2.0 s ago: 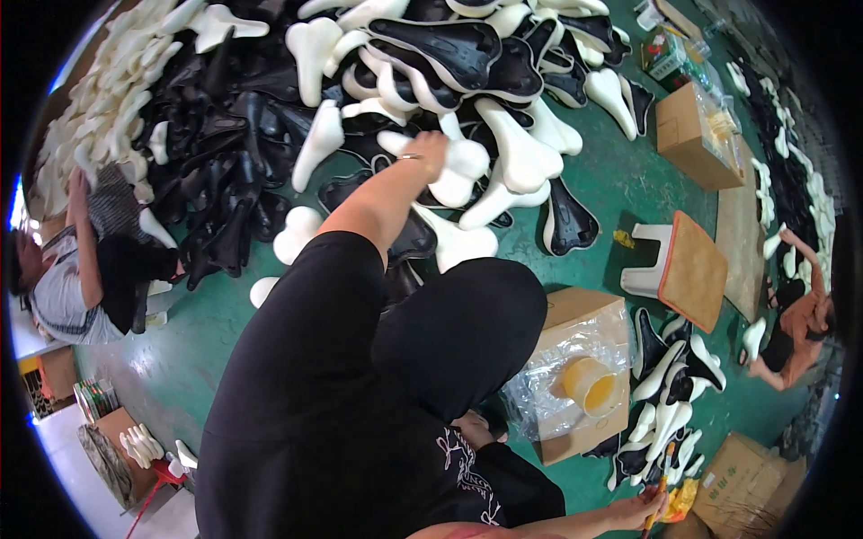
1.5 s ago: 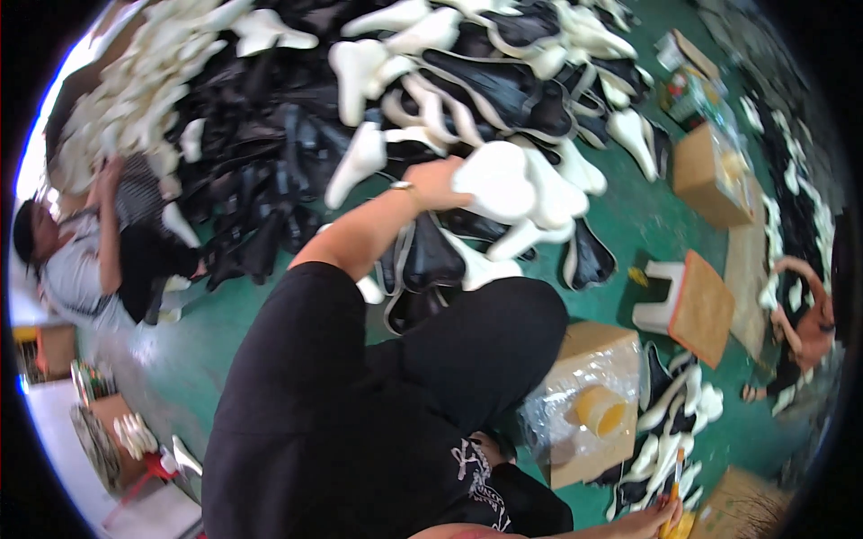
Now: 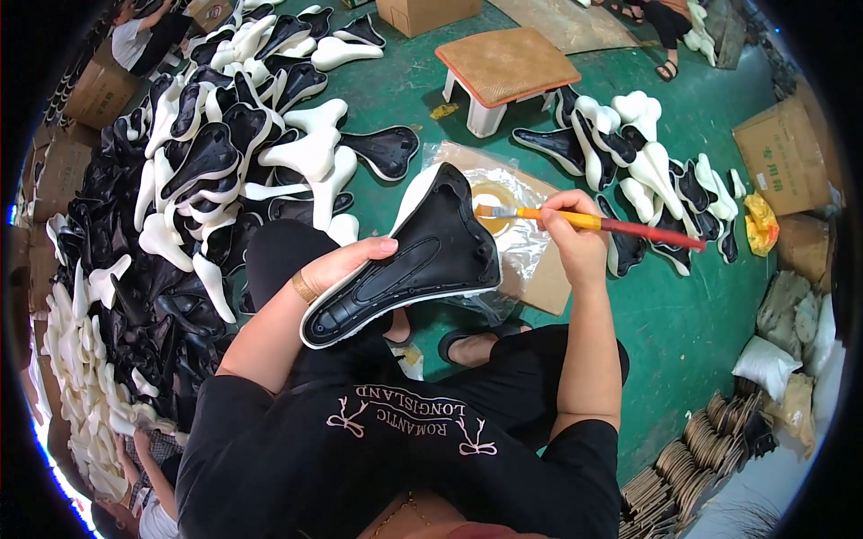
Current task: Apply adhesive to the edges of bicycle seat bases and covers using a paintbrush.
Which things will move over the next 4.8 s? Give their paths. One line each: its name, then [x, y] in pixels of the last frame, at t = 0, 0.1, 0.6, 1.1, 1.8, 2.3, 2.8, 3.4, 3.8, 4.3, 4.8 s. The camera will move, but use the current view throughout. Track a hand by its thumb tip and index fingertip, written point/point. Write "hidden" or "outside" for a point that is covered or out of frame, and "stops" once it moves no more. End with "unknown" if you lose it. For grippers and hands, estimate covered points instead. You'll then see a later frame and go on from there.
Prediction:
paintbrush with red and yellow handle: [588, 222] [581, 221] [587, 233] [595, 220] [597, 228] [553, 215] [597, 237] [544, 294] [598, 247] [605, 218] [605, 217]
white foam bicycle seat with black base: [411, 256] [413, 254] [410, 244] [406, 232] [407, 222] [426, 199] [441, 197] [449, 169] [420, 141] [352, 236] [397, 277]
left hand: [391, 238]/[421, 261] [391, 239]/[419, 257] [387, 234]/[415, 235] [388, 253]/[403, 207] [377, 266]/[402, 211] [420, 261]/[413, 184] [438, 262]/[431, 185] [439, 171]/[443, 143] [431, 173]/[414, 124] [402, 236]/[410, 197] [437, 242]/[460, 212]
right hand: [537, 211]/[540, 208] [536, 210]/[540, 207] [540, 218]/[544, 213] [543, 208]/[547, 206] [543, 214]/[548, 210] [521, 212]/[524, 212] [545, 218]/[548, 217] [486, 285]/[487, 281] [537, 236]/[539, 231] [553, 199]/[557, 196] [548, 209]/[551, 208]

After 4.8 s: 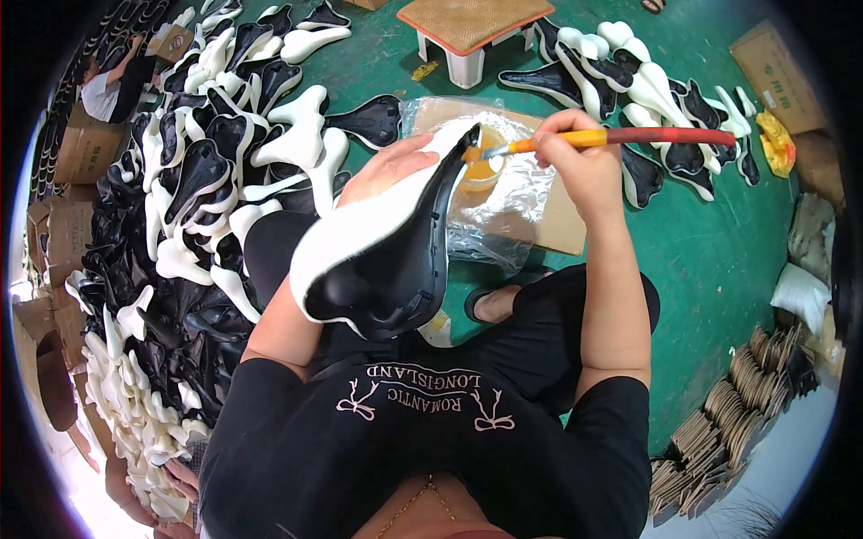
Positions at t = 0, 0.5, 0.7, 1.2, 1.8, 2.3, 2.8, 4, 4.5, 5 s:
paintbrush with red and yellow handle: [599, 137] [603, 154] [598, 142] [591, 139] [581, 205] [539, 202] [627, 157] [740, 202] [682, 141] [677, 143]
white foam bicycle seat with black base: [384, 240] [376, 226] [400, 219] [409, 212] [420, 186] [397, 150] [401, 127] [630, 60] [651, 91] [651, 91]
left hand: [419, 197]/[436, 160] [419, 185]/[431, 144] [422, 179]/[437, 142] [429, 169]/[443, 132] [423, 148]/[436, 107] [372, 123]/[363, 86] [361, 131]/[341, 86] [511, 57]/[486, 8] [333, 227]/[318, 212] [281, 240]/[272, 224]
right hand: [533, 139]/[537, 138] [538, 139]/[543, 134] [538, 137]/[540, 138] [542, 135]/[544, 132] [516, 217]/[518, 208] [480, 215]/[486, 208] [589, 139]/[595, 133] [733, 175]/[731, 170] [684, 134]/[682, 131] [660, 124]/[660, 119]

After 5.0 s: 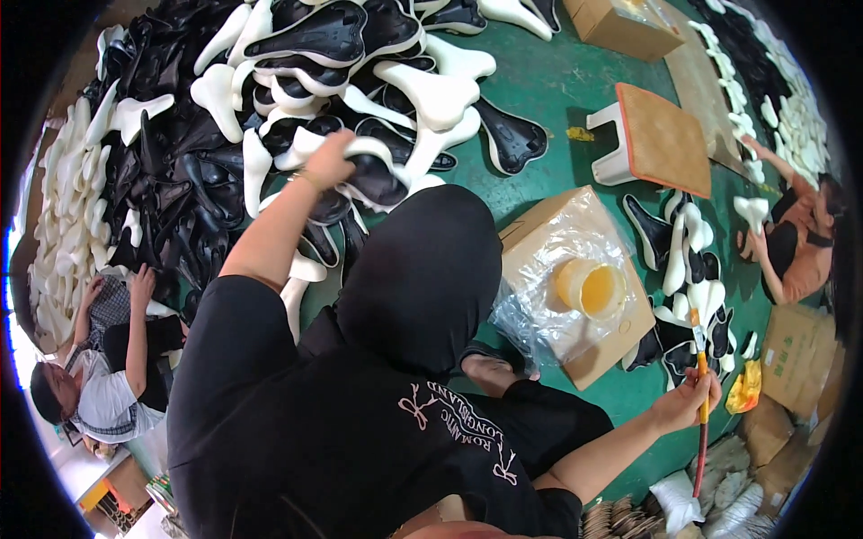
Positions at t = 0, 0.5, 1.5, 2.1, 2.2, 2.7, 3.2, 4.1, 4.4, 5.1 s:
paintbrush with red and yellow handle: [704, 402] [675, 392] [664, 376] [664, 387] [664, 386] [642, 333] [671, 377] [585, 432] [669, 377] [663, 378]
white foam bicycle seat with black base: [353, 164] [318, 167] [537, 340] [552, 314] [552, 314] [562, 252] [570, 278] [599, 259] [597, 197] [548, 308]
left hand: [354, 167]/[358, 143] [306, 192]/[315, 167] [541, 341]/[549, 322] [544, 338]/[564, 282] [539, 341]/[565, 280] [545, 284]/[551, 253] [531, 326]/[559, 265] [604, 266]/[602, 231] [577, 265]/[592, 210] [578, 356]/[607, 283]
right hand: [707, 383]/[710, 380] [668, 361]/[674, 356] [646, 346]/[652, 343] [634, 364]/[639, 363] [632, 364]/[637, 362] [622, 314]/[627, 312] [650, 342]/[654, 340] [552, 396]/[559, 396] [647, 341]/[650, 339] [640, 341]/[644, 341]

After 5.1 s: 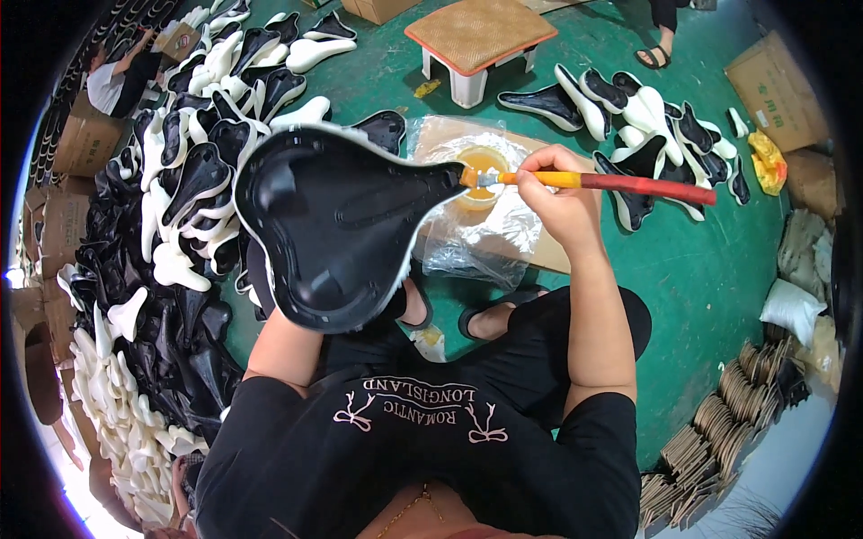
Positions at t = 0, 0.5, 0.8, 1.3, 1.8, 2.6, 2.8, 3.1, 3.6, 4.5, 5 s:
paintbrush with red and yellow handle: [583, 181] [593, 165] [561, 166] [577, 181] [587, 187] [572, 185] [559, 232] [517, 207] [575, 220] [505, 238] [524, 214]
white foam bicycle seat with black base: [340, 218] [377, 253] [393, 243] [403, 241] [399, 214] [414, 195] [403, 177] [386, 163] [318, 110] [350, 98] [459, 83]
left hand: [398, 227]/[395, 161] [416, 218]/[428, 182] [416, 207]/[428, 169] [429, 216]/[440, 169] [413, 169]/[417, 136] [420, 148]/[420, 113] [400, 128]/[391, 97] [382, 115]/[367, 85] [343, 134]/[337, 112] [357, 153]/[342, 126] [377, 159]/[354, 122]
right hand: [517, 173]/[523, 169] [530, 162]/[530, 164] [521, 167]/[524, 166] [513, 184]/[517, 181] [514, 198]/[518, 196] [512, 184]/[518, 180] [491, 235]/[495, 230] [486, 214]/[487, 208] [524, 211]/[528, 203] [475, 225]/[469, 217] [490, 221]/[490, 216]

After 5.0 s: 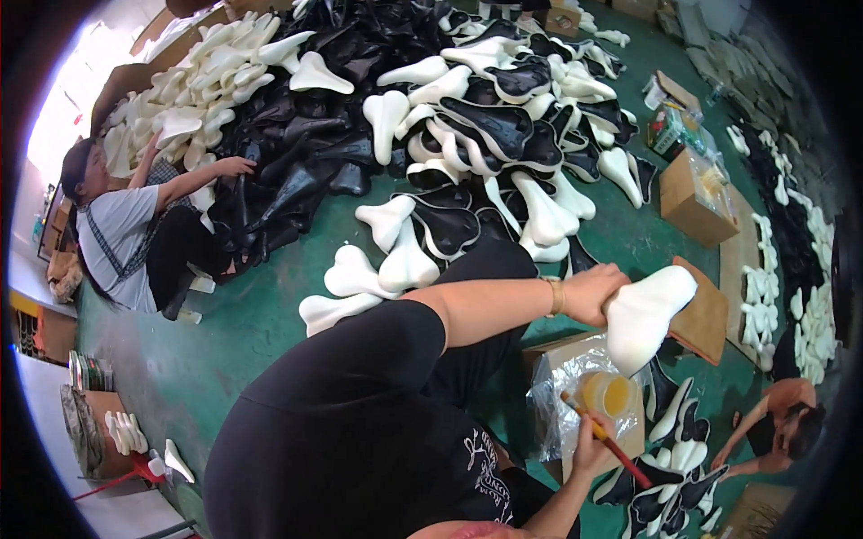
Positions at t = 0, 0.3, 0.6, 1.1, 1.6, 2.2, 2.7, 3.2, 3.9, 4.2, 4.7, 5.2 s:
paintbrush with red and yellow handle: [603, 438] [659, 493] [636, 460] [653, 505] outside [672, 518] [676, 492] [631, 473] [652, 492] [646, 483] [636, 448] [645, 467]
white foam bicycle seat with black base: [645, 313] [619, 315] [595, 345] [584, 328] [721, 410] [690, 448] stops
white foam bicycle seat with black base: [445, 226] hidden hidden hidden hidden [445, 227] [480, 207] [638, 358] [623, 335] [607, 331] [566, 376] [579, 386]
left hand: [607, 321]/[628, 290] [611, 302]/[638, 283] [616, 346]/[647, 342] [611, 339]/[642, 334] [701, 442]/[729, 423] [438, 246]/[433, 219] [467, 215]/[468, 224] [586, 416]/[621, 384] [587, 373]/[604, 337] [587, 342]/[587, 343] [569, 363]/[551, 385] [588, 385]/[580, 385]
right hand: [586, 418]/[590, 416] [662, 481]/[667, 476] [638, 433]/[644, 432] [654, 469]/[655, 471] outside [682, 502]/[683, 498] [687, 468]/[696, 459] [656, 417]/[667, 398] [671, 484]/[660, 457] [649, 452]/[653, 446] [624, 420]/[630, 415] [634, 437]/[641, 433]

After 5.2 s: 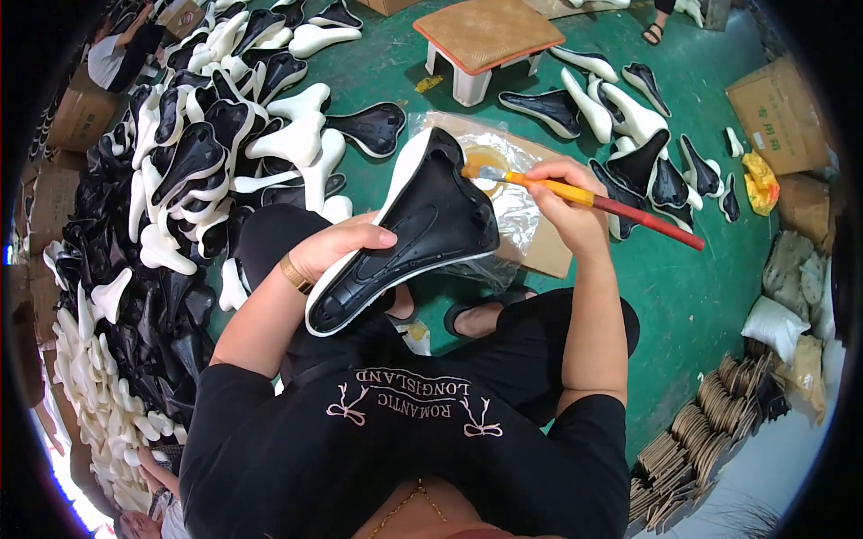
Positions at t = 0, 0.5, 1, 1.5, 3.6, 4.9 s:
paintbrush with red and yellow handle: [584, 198] [581, 200] [596, 183] [584, 199] [569, 185] [596, 188]
white foam bicycle seat with black base: [413, 229] [405, 204] [404, 183] [417, 176] [306, 170] [394, 246]
left hand: [396, 232]/[417, 226] [390, 246]/[403, 193] [389, 239]/[391, 173] [397, 237]/[402, 161] [375, 166]/[370, 121] [438, 212]/[459, 171]
right hand: [533, 190]/[533, 179] [532, 197]/[531, 191] [545, 172]/[545, 169] [524, 198]/[524, 190] [527, 178]/[530, 172] [543, 182]/[542, 182]

